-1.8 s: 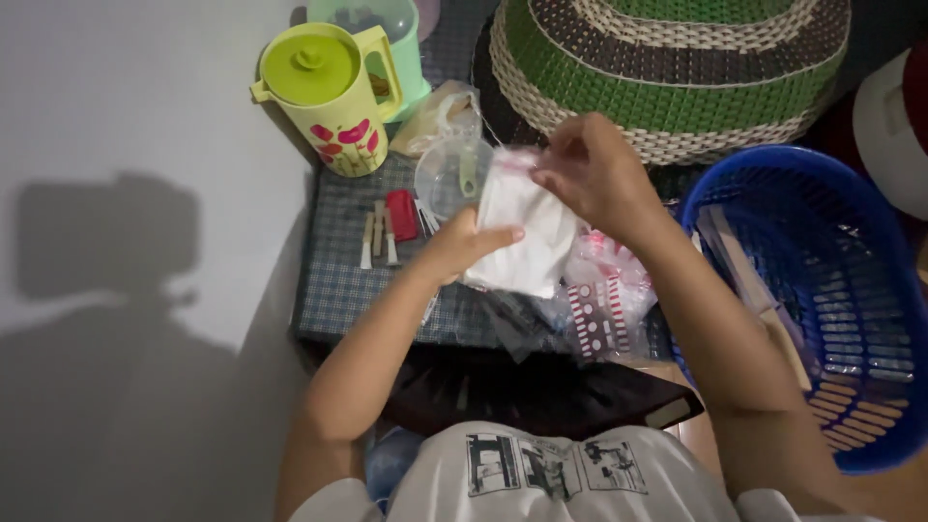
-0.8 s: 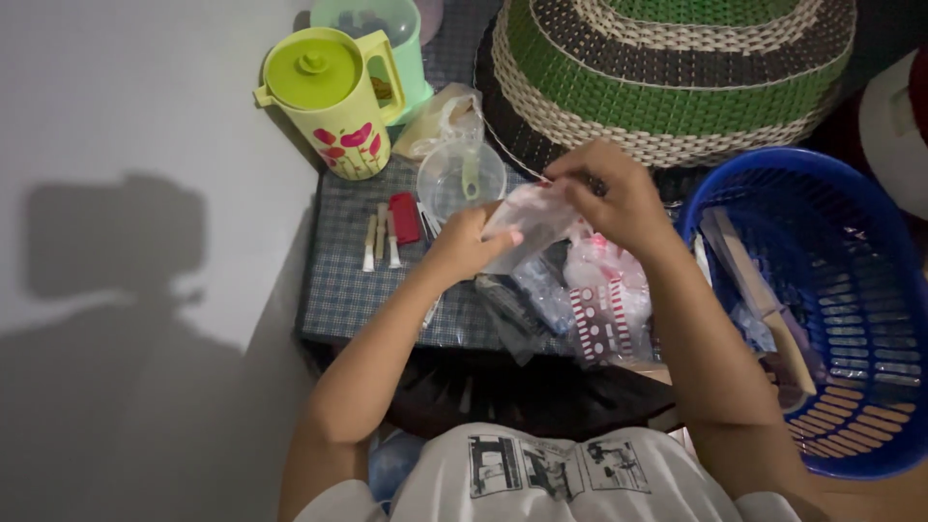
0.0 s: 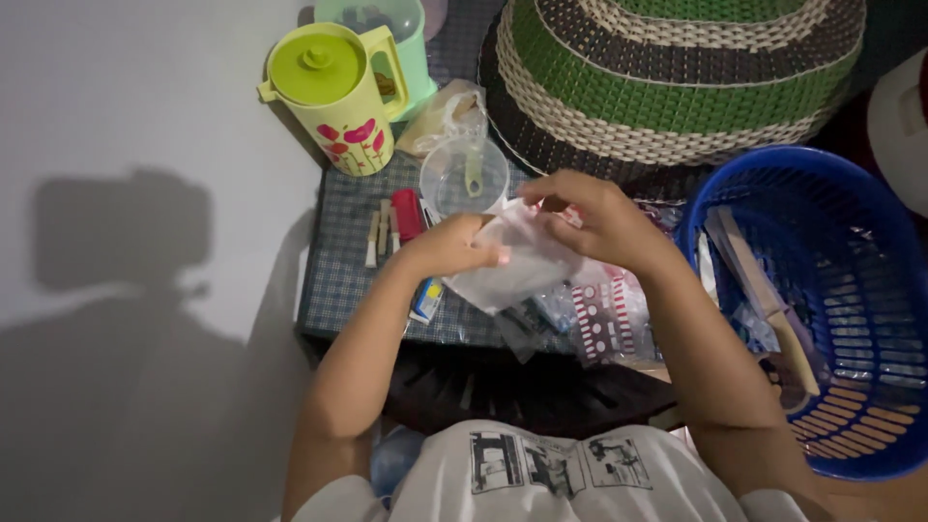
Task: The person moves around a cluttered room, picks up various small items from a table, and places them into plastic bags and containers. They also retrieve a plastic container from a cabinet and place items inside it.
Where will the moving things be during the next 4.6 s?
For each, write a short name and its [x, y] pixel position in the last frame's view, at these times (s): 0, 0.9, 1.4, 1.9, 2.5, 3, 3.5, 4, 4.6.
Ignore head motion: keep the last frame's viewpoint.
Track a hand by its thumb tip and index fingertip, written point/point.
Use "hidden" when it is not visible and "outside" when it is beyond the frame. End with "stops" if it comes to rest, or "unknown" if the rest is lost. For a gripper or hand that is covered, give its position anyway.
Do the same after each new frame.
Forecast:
small zip bag of white sheets: [515, 261] [498, 244] [504, 261] [505, 248] [532, 150] [469, 165] [483, 145] [347, 214] [341, 268]
round clear plastic tub: [464, 178] [464, 178] [464, 178] [464, 178] [463, 180] [463, 178] [459, 164] [319, 249] [332, 298]
left hand: [504, 267]/[501, 253] [498, 239]/[495, 222] [500, 220]/[500, 239] [507, 230]/[504, 227] [445, 196]/[437, 179] [472, 250]/[465, 221] [438, 198]/[438, 205] [318, 286]/[315, 282] [346, 330]/[331, 297]
right hand: [534, 222]/[523, 197] [525, 219]/[529, 195] [530, 205]/[533, 196] [540, 191]/[533, 163] [570, 149]/[578, 133] [496, 169]/[496, 150] [519, 128]/[512, 109] [433, 196]/[436, 157] [555, 324]/[554, 282]

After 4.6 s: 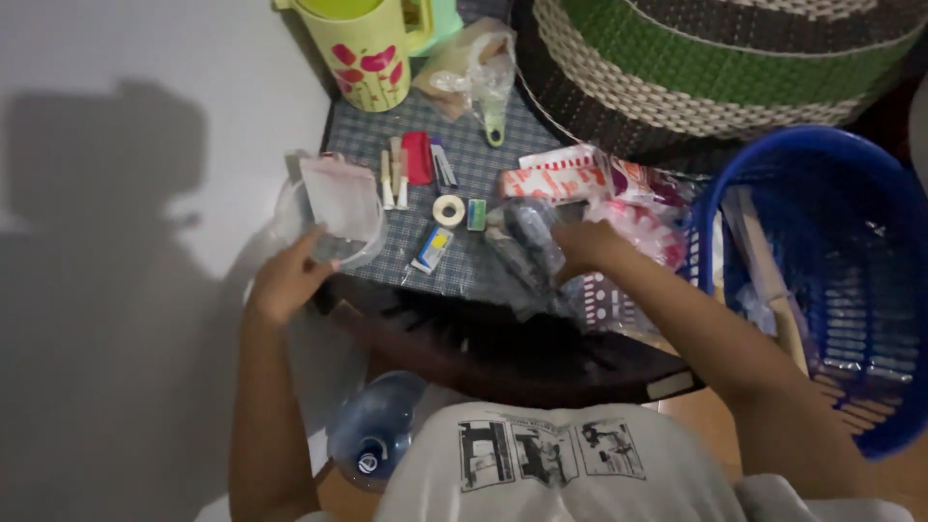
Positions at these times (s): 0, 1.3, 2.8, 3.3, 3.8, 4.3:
clear hinged clamshell container: [539, 238] [541, 235] [554, 201] [527, 199] [525, 214] [512, 233]
clear crinkled plastic bag: [536, 235] [537, 232] [548, 192] [525, 183] [524, 198] [519, 202]
left hand: [341, 264]/[328, 228] [499, 224]/[489, 193] [531, 200]/[526, 179] [489, 160]/[491, 162] [494, 163]/[503, 173] [479, 155]/[488, 161]
right hand: [556, 284]/[561, 242] [550, 277]/[558, 265] [553, 220]/[554, 189] [557, 194]/[557, 189] [543, 205]/[546, 207] [544, 211]/[548, 219]

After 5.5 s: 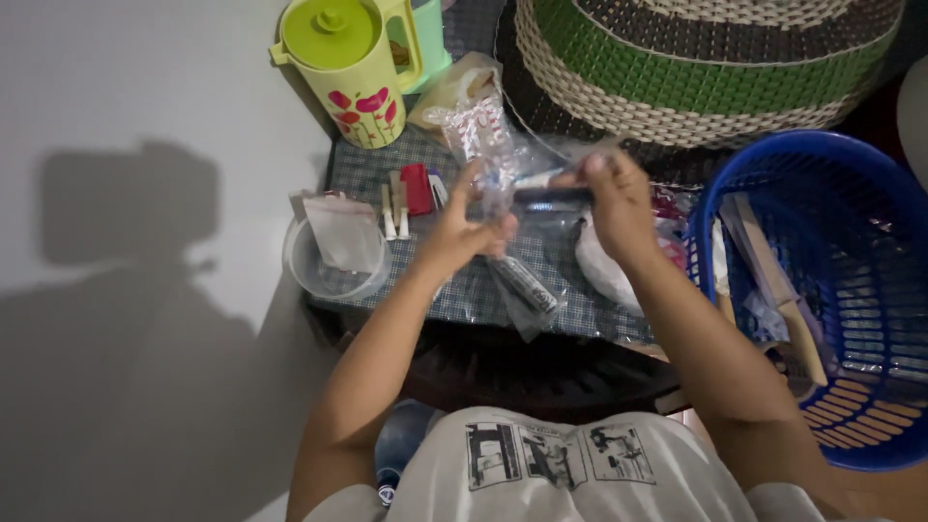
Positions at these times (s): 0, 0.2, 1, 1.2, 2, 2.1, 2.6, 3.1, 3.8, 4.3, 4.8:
clear hinged clamshell container: [548, 188] [521, 188] [510, 161] [536, 212] [495, 229] [493, 227] [458, 211] [460, 214] [447, 250] [542, 183] [514, 196]
clear crinkled plastic bag: [539, 177] [517, 182] [516, 175] [530, 201] [499, 215] [501, 214] [459, 204] [459, 211] [447, 257] [553, 169] [508, 182]
grey tube in a clear bag: [523, 283] [523, 283] [523, 283] [523, 283] [523, 283] [523, 283] [523, 283] [536, 262] stops
left hand: [512, 213]/[481, 166] [512, 204]/[503, 188] [504, 219]/[504, 212] [499, 221]/[506, 202] [482, 203]/[483, 199] [474, 202]/[476, 195] [434, 182]/[434, 167] [437, 192]/[450, 171] [529, 231]/[550, 216] [470, 196]/[452, 179] [445, 178]/[450, 187]
right hand: [589, 156]/[575, 166] [552, 182]/[538, 195] [566, 183]/[556, 174] [569, 174]/[556, 179] [511, 219]/[543, 137] [530, 200]/[553, 137] [504, 265]/[513, 225] [524, 232]/[532, 195] [529, 236]/[531, 225] [565, 177]/[574, 164] [553, 195]/[552, 183]

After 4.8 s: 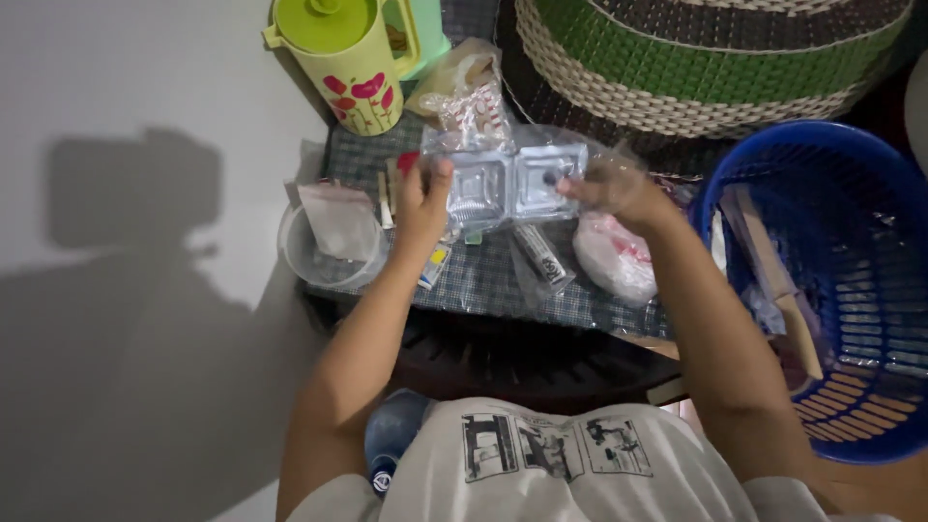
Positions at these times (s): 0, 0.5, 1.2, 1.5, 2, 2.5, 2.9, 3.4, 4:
clear hinged clamshell container: [513, 186] [583, 144] [694, 77] [710, 72] [578, 139] [474, 243] [496, 270] [511, 281] [510, 282]
clear crinkled plastic bag: [508, 171] [447, 159] [440, 85] [450, 69] [490, 76] stops
large zip bag of white folded pieces: [642, 189] [642, 189] [642, 189] [642, 189] [642, 189] [642, 189] [642, 189] [626, 179] [582, 162]
grey tube in a clear bag: [541, 255] [541, 255] [541, 255] [541, 255] [541, 255] [548, 246] [531, 232] [540, 248] [540, 248]
left hand: [442, 166]/[448, 175] [389, 144]/[410, 151] [367, 136]/[353, 130] [420, 116]/[394, 90] [528, 134]/[510, 121] [461, 222]/[448, 203] [486, 248]/[478, 237] [494, 235]/[489, 233] [550, 200]/[533, 175]
right hand: [555, 186]/[553, 173] [613, 137]/[618, 143] [725, 106]/[713, 119] [743, 108]/[730, 116] [622, 129]/[623, 137] [540, 249]/[552, 219] [538, 256]/[546, 220] [628, 201]/[631, 183] [610, 159]/[618, 169]

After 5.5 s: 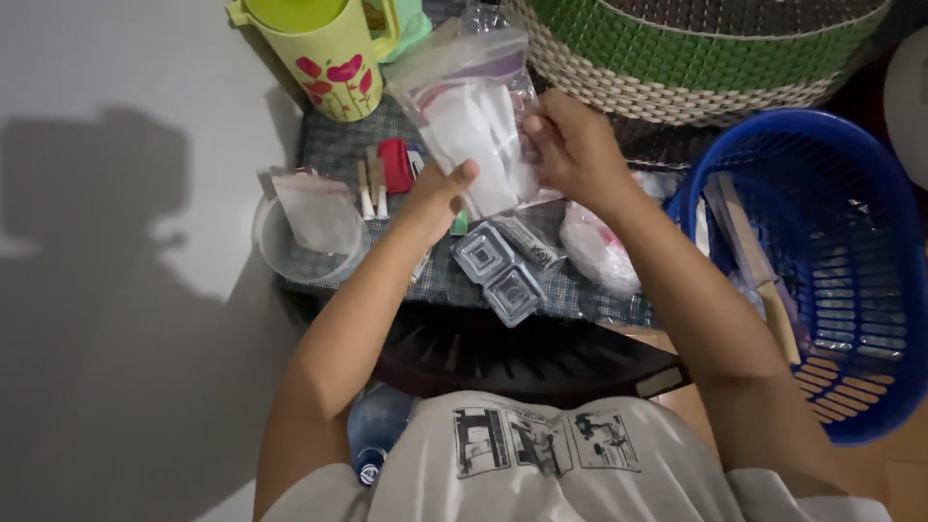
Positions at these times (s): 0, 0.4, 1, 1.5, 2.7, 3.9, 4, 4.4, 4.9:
large zip bag of white folded pieces: [473, 130] [446, 165] [285, 237] [298, 232] [304, 227] stops
long white wrapper with orange print: [531, 180] [531, 180] [531, 180] [531, 180] [499, 146] [515, 206] [521, 203] [512, 201] [515, 228]
left hand: [470, 169]/[482, 131] [451, 195]/[427, 156] [291, 243]/[266, 227] [282, 223]/[246, 205] [426, 127]/[444, 132] [527, 256]/[518, 235] [522, 252]/[519, 224] [522, 231]/[517, 195] [525, 238]/[514, 211]
right hand: [532, 122]/[531, 131] [489, 144]/[487, 122] [328, 231]/[325, 224] [422, 186]/[412, 170] [556, 117]/[536, 86] [516, 172]/[484, 120] [532, 176]/[521, 88] [527, 201]/[522, 184] [506, 251]/[492, 226]

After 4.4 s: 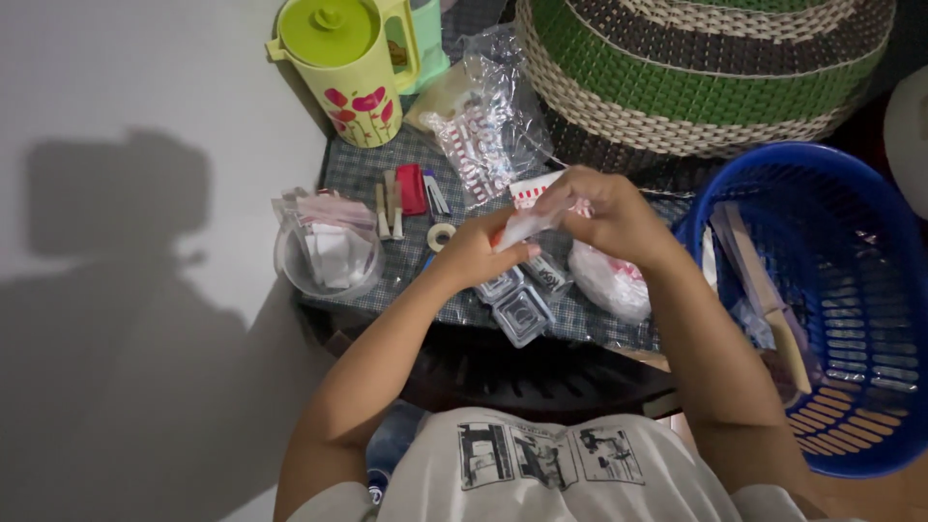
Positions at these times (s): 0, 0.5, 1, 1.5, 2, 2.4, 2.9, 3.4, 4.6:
long white wrapper with orange print: [528, 225] [530, 251] [516, 248] [515, 249] [513, 240] [518, 231] [498, 232] [490, 231] [409, 187]
left hand: [537, 254]/[532, 219] [539, 261]/[529, 234] [536, 273]/[529, 239] [537, 269]/[533, 238] [536, 261]/[530, 231] [537, 257]/[528, 219] [525, 244]/[523, 216] [524, 243]/[505, 238] [347, 178]/[339, 169]
right hand: [542, 226]/[538, 209] [521, 274]/[508, 249] [524, 282]/[523, 272] [529, 282]/[517, 273] [523, 275]/[503, 258] [551, 234]/[531, 219] [501, 245]/[496, 237] [497, 216]/[488, 209] [424, 204]/[423, 176]

